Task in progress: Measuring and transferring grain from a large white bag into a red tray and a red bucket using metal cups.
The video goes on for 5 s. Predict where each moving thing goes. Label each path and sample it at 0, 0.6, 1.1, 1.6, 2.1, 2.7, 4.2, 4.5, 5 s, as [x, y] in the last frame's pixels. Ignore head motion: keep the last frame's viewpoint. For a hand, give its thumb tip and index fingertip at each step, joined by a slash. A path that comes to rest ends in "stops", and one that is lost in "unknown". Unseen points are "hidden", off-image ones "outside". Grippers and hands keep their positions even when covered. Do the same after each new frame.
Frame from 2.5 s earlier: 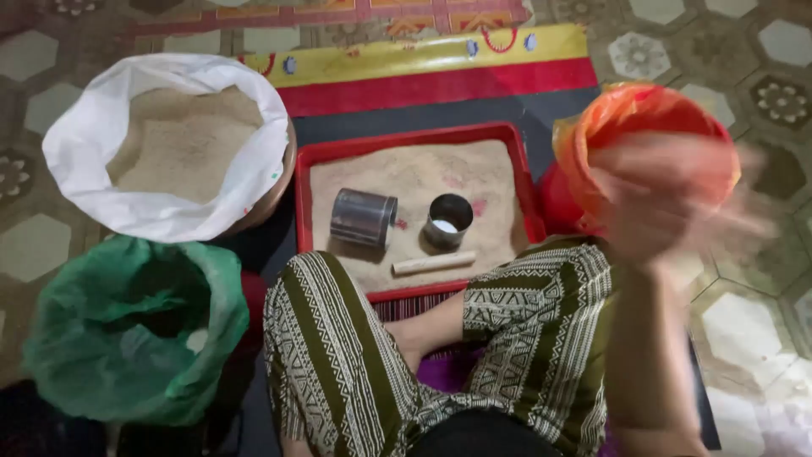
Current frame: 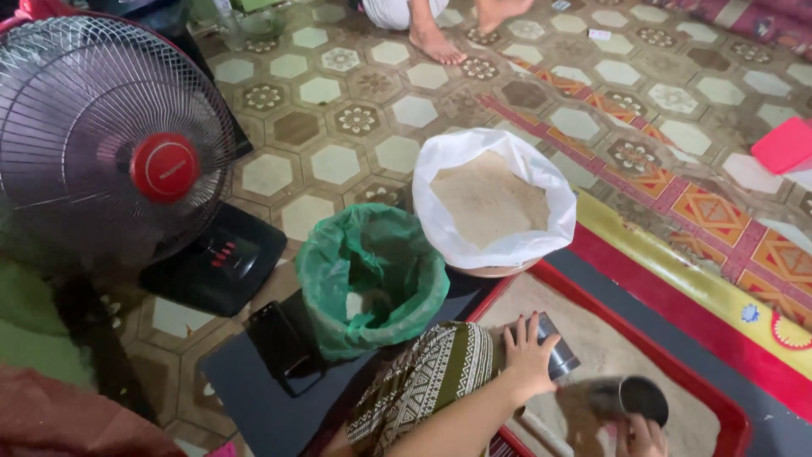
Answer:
large dark metal cup: [551, 347] [557, 333] [551, 340] [571, 369] [572, 346] [607, 351] [539, 335] [535, 342] [536, 342]
small shiny metal cup: [631, 401] [628, 417] [663, 445] [611, 430] [632, 416] [590, 403] [590, 403] [590, 403] [601, 414]
white leveling stick: [546, 433] [546, 433] [546, 433] [546, 433] [546, 433] [546, 433] [607, 392] [573, 430] [563, 448]
left hand: [554, 391]/[555, 335] [565, 376]/[561, 320] [562, 378]/[552, 325] [577, 406]/[569, 348] [583, 364]/[546, 312] [593, 393]/[603, 333] [557, 361]/[542, 323] [556, 338]/[540, 322] [555, 341]/[540, 321]
right hand: [622, 416]/[625, 408] [628, 445]/[631, 436] outside [631, 442]/[629, 447] [620, 433]/[620, 437] [567, 436]/[578, 445] [602, 403]/[615, 393] [574, 446]/[584, 428] [584, 431]/[588, 428]

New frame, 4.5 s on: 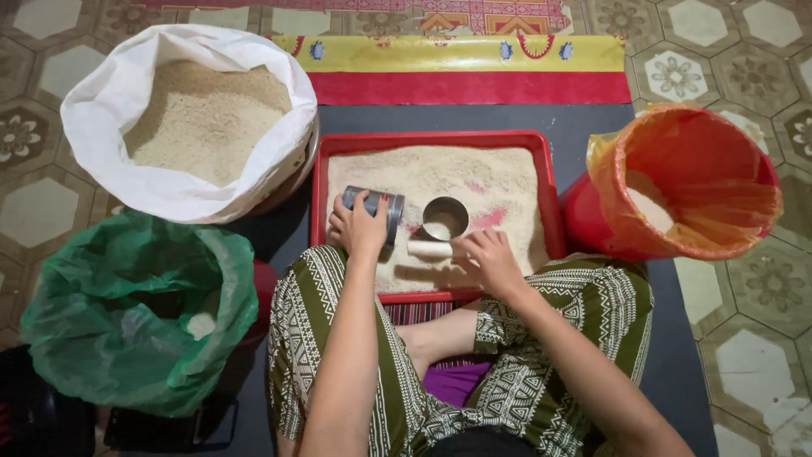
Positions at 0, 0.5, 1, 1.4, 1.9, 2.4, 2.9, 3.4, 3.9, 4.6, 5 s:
large dark metal cup: [374, 212] [374, 212] [374, 208] [374, 208] [394, 212] [397, 197] [379, 186] [413, 179] [399, 177] [375, 207] [375, 208]
small shiny metal cup: [444, 222] [455, 222] [647, 165] [715, 159] [494, 238] [469, 209] [444, 221] stops
white leveling stick: [447, 250] [449, 269] [449, 269] [449, 269] [449, 269] [449, 269] [449, 269] [449, 269] [448, 266] [457, 210] [439, 275]
left hand: [386, 195]/[368, 192] [386, 198]/[367, 192] [387, 206]/[368, 191] [395, 212]/[369, 191] [424, 237]/[390, 198] [412, 201]/[372, 192] [403, 200]/[347, 177] [431, 218]/[407, 168] [426, 211]/[390, 165] [402, 210]/[374, 193] [387, 196]/[371, 193]
right hand: [455, 260]/[451, 243] [454, 243]/[454, 240] [694, 181]/[677, 166] [737, 189]/[722, 156] [497, 230]/[497, 229] [489, 208]/[491, 196] [437, 238]/[434, 236] [435, 278]/[434, 261] [440, 275]/[435, 258] [445, 218]/[440, 203] [426, 274]/[415, 256]

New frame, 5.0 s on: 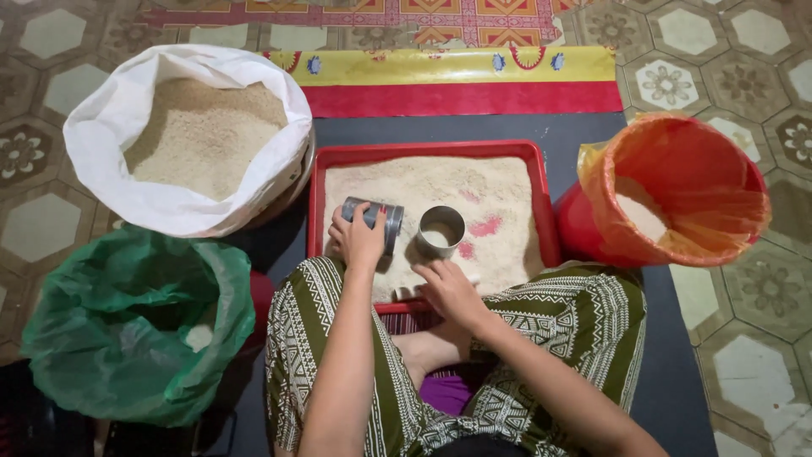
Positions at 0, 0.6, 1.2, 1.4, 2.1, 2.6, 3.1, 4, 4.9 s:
large dark metal cup: [373, 221] [372, 219] [374, 218] [375, 215] [406, 212] [385, 203] [419, 203] [370, 204] [365, 214]
small shiny metal cup: [440, 232] [491, 205] [685, 180] [556, 194] [487, 223] [435, 237] stops
white leveling stick: [438, 287] [435, 283] [435, 283] [435, 283] [435, 283] [435, 283] [435, 283] [446, 244] [434, 274]
left hand: [385, 208]/[370, 205] [384, 210]/[368, 203] [394, 222]/[371, 204] [407, 230]/[372, 201] [418, 213]/[377, 202] [405, 217]/[360, 188] [433, 236]/[417, 192] [398, 220]/[360, 189] [398, 225]/[355, 201]
right hand: [425, 285]/[413, 268] [500, 230]/[498, 223] [704, 210]/[691, 180] [585, 203]/[580, 193] [502, 222]/[511, 217] [428, 253]/[429, 252] [439, 295]/[437, 278] [439, 249]/[444, 233] [437, 276]/[428, 260]

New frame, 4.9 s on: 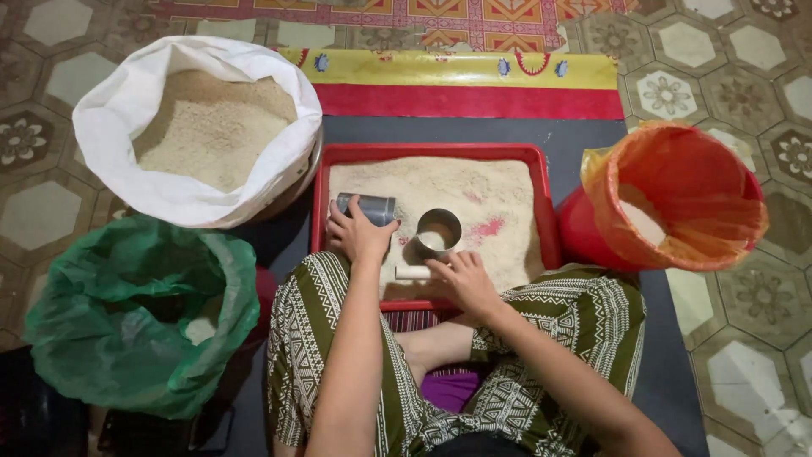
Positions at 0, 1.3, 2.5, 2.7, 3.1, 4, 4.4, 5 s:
large dark metal cup: [367, 211] [367, 212] [387, 201] [379, 199] [405, 196] [430, 202] [428, 198] [371, 191]
small shiny metal cup: [436, 235] [694, 175] [457, 239] [440, 240] stops
left hand: [400, 223]/[358, 197] [400, 222]/[360, 198] [393, 205]/[353, 199] [394, 208]/[345, 188] [429, 226]/[390, 186] [442, 240]/[429, 198] [438, 237]/[428, 197] [401, 217]/[364, 178]
right hand: [437, 275]/[428, 258] [719, 204]/[702, 174] [455, 253]/[457, 253] [430, 259]/[429, 256] [428, 287]/[428, 274] [433, 291]/[429, 274] [435, 292]/[429, 275] [447, 272]/[441, 253]

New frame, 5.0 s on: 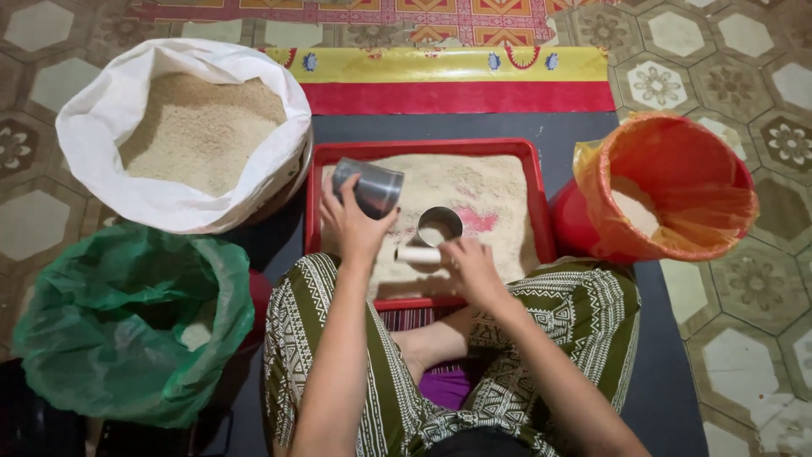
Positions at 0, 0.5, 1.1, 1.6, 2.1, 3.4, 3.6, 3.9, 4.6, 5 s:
large dark metal cup: [368, 188] [360, 210] [360, 209] [360, 205] [360, 208] [383, 211] [390, 202] [407, 199] [388, 205] [404, 214]
small shiny metal cup: [439, 231] [439, 231] [440, 231] [541, 189] [685, 167] [426, 201] [464, 219] [487, 218] [488, 231] [478, 229]
white leveling stick: [434, 256] [448, 208] [437, 273] stops
left hand: [399, 214]/[361, 176] [393, 220]/[354, 194] [391, 220]/[352, 194] [390, 220]/[353, 191] [390, 221]/[352, 190] [408, 222]/[366, 195] [421, 221]/[377, 190] [433, 231]/[405, 187] [417, 224]/[376, 193] [435, 234]/[395, 204]
right hand: [446, 268]/[439, 249] [455, 218]/[449, 204] [437, 254]/[432, 241] [554, 208]/[552, 190] [696, 194]/[686, 164] [433, 208]/[441, 204] [470, 239]/[462, 225] [482, 232]/[488, 236] [488, 221]/[497, 216] [482, 225]/[490, 213]

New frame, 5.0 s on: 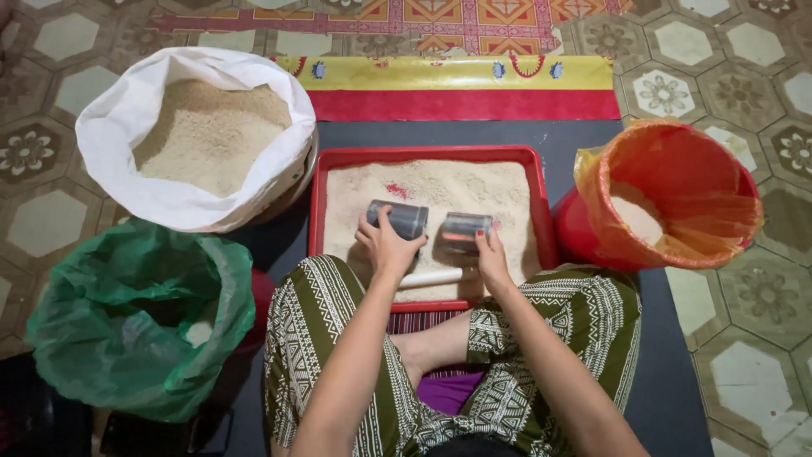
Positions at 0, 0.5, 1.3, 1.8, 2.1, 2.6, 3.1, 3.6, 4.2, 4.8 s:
large dark metal cup: [398, 220] [381, 197] [423, 195] [432, 198] [408, 190] [375, 213] stops
small shiny metal cup: [467, 234] [453, 235] [436, 240] [436, 240] [436, 240] [436, 240] [436, 240] [436, 240] [449, 242] [633, 181]
white leveling stick: [434, 277] [434, 277] [434, 277] [438, 280] [437, 279] [450, 219] [442, 244] [434, 276] stops
left hand: [428, 239]/[390, 209] [398, 204]/[349, 192] [437, 234]/[418, 191] [437, 243]/[440, 205] [424, 226]/[407, 188] [406, 227]/[370, 201] stops
right hand: [476, 230]/[484, 219] [446, 256]/[449, 257] [431, 287]/[436, 281] [442, 281]/[442, 278] [438, 284]/[431, 274] [451, 229]/[442, 212] [448, 251]/[437, 236] [432, 271]/[426, 258] [450, 268]/[444, 259] [645, 201]/[656, 182]

